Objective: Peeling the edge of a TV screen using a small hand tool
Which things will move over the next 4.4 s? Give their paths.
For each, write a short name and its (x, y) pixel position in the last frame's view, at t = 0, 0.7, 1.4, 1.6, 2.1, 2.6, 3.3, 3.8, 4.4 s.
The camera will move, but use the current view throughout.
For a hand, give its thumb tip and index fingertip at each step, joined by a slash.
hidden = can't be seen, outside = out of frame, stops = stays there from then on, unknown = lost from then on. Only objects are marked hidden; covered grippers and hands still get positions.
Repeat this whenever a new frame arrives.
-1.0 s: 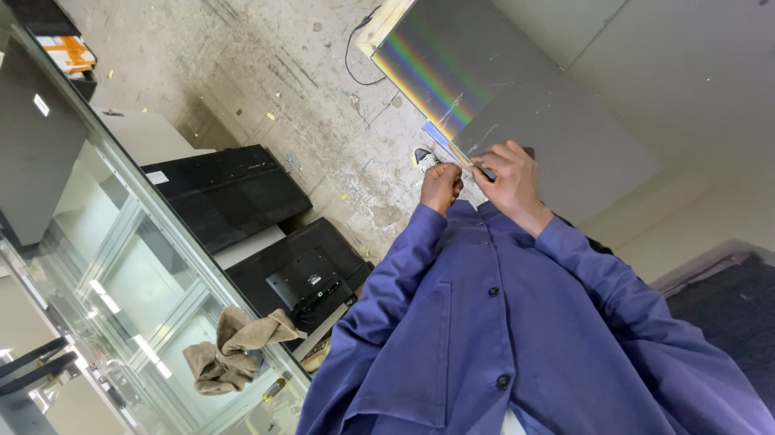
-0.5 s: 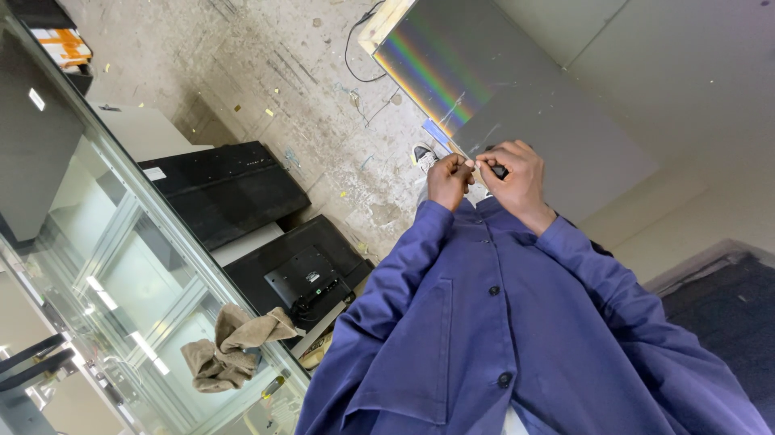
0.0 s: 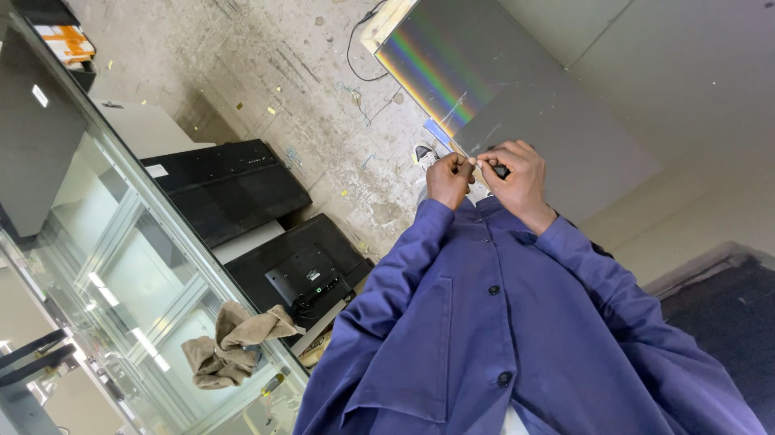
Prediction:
small black-handled hand tool: (500, 170) (484, 170) (497, 169) (498, 170) (493, 170) (479, 171) (486, 170) (495, 159) (494, 160)
left hand: (473, 162)/(473, 173) (461, 167)/(465, 175) (469, 162)/(470, 167) (470, 163)/(471, 167) (465, 163)/(466, 169) (463, 164)/(464, 170) (464, 156)/(466, 162) (459, 153)/(467, 162) (465, 159)/(467, 162)

